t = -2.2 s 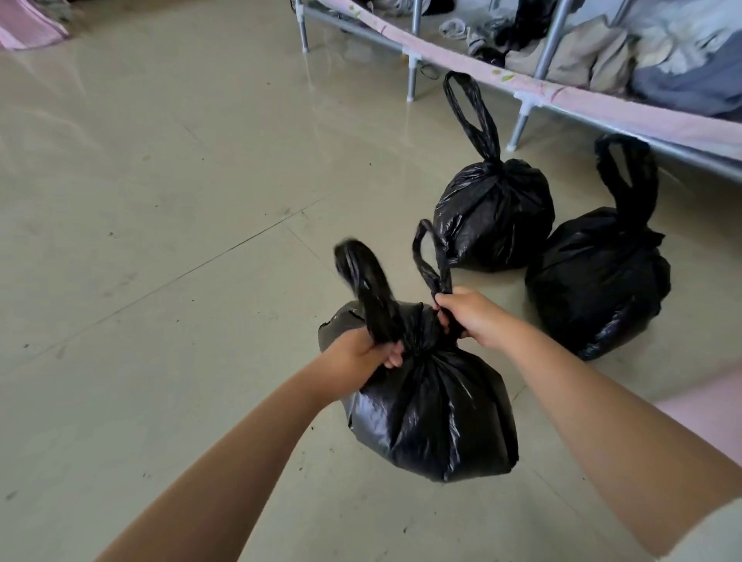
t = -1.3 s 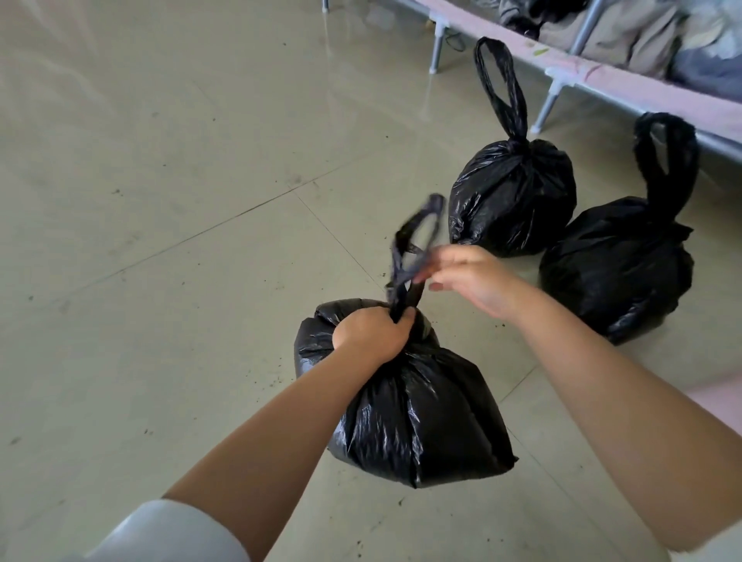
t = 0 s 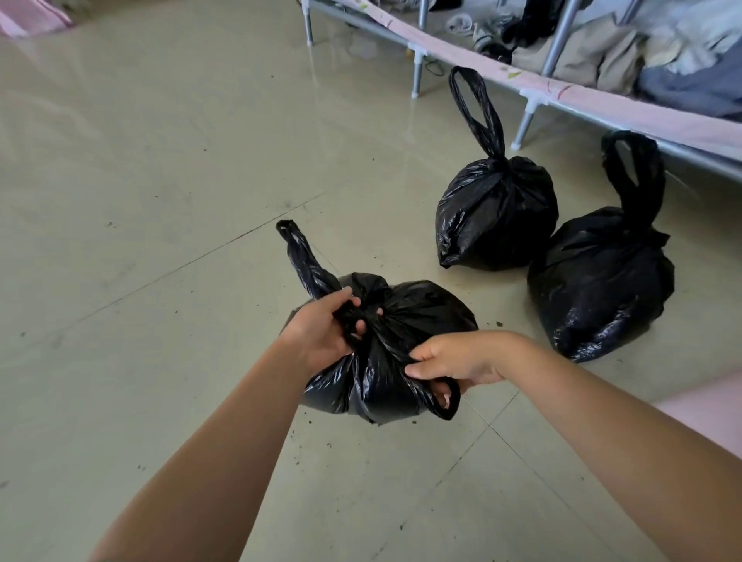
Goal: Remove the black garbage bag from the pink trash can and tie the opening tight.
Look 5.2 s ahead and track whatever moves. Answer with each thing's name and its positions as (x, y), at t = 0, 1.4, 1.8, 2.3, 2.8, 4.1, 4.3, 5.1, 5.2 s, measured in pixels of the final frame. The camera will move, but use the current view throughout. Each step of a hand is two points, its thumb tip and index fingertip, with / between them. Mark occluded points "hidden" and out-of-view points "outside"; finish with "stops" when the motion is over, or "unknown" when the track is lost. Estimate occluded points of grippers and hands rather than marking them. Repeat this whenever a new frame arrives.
black garbage bag: (385, 348) (402, 409) (394, 417) (392, 428) (387, 424) (357, 379) (365, 300) (440, 231) (438, 230)
black garbage bag: (496, 213) (496, 213) (496, 213) (496, 213) (496, 213) (496, 213) (496, 213) (477, 219) (472, 224)
black garbage bag: (601, 282) (601, 282) (601, 282) (601, 282) (601, 282) (601, 282) (601, 282) (569, 256) (554, 258)
left hand: (358, 296)/(357, 306) (359, 332)/(377, 322) (371, 340)/(389, 320) (372, 359)/(367, 350) (306, 252)/(319, 304) (404, 165)/(385, 179) (447, 116)/(431, 130) (461, 112)/(449, 119) (454, 118)/(444, 125)
right hand: (401, 372)/(421, 381) (412, 354)/(411, 359) (409, 372)/(410, 373) (405, 341)/(383, 315) (397, 339)/(402, 343) (507, 271)/(510, 277) (578, 165)/(586, 177) (481, 109)/(492, 107) (473, 114)/(487, 109)

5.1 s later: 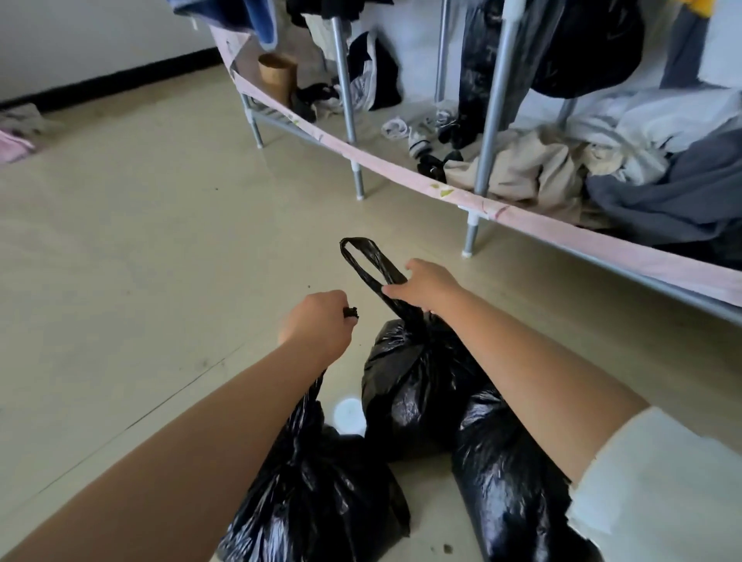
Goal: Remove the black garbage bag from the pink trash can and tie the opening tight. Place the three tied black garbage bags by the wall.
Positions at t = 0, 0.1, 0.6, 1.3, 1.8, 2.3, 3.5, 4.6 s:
black garbage bag: (319, 498) (318, 493) (295, 516) hidden hidden hidden hidden outside
black garbage bag: (412, 386) (408, 387) (400, 394) outside hidden hidden hidden outside
black garbage bag: (516, 481) (499, 471) (504, 486) outside hidden hidden hidden outside
left hand: (348, 308)/(337, 311) (342, 313)/(334, 317) (320, 320)/(315, 328) outside unknown
right hand: (381, 287)/(403, 269) (377, 285)/(401, 265) (365, 321)/(380, 325) outside unknown

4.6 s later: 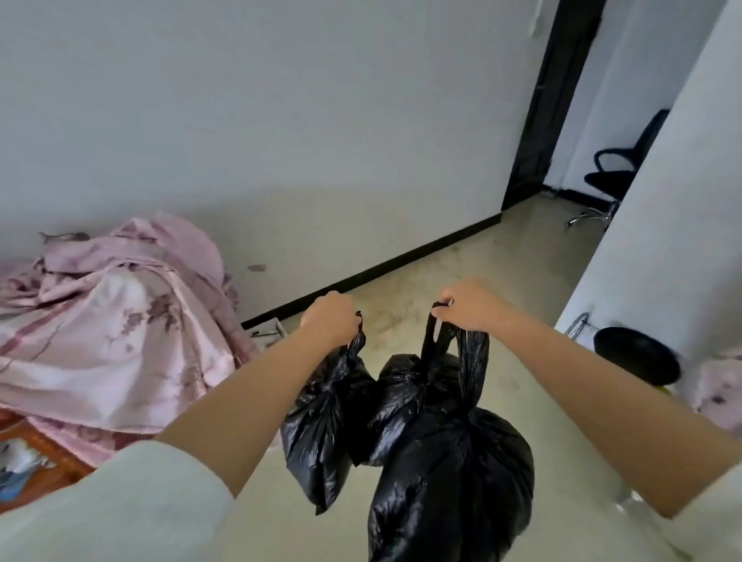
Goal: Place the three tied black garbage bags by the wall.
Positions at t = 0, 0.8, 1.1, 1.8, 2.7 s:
black garbage bag: (325, 423) (428, 222) (460, 205) (491, 175) (485, 204)
black garbage bag: (400, 400) (459, 208) (482, 189) (506, 167) (494, 199)
black garbage bag: (452, 487) (490, 221) (511, 194) (525, 173) (510, 199)
left hand: (355, 312)/(341, 318) (443, 180)/(437, 184) (464, 174)/(459, 178) (499, 164)/(494, 166) (488, 203)/(485, 205)
right hand: (432, 305)/(442, 311) (489, 179)/(497, 186) (501, 168)/(507, 170) (515, 161)/(516, 164) (507, 198)/(506, 201)

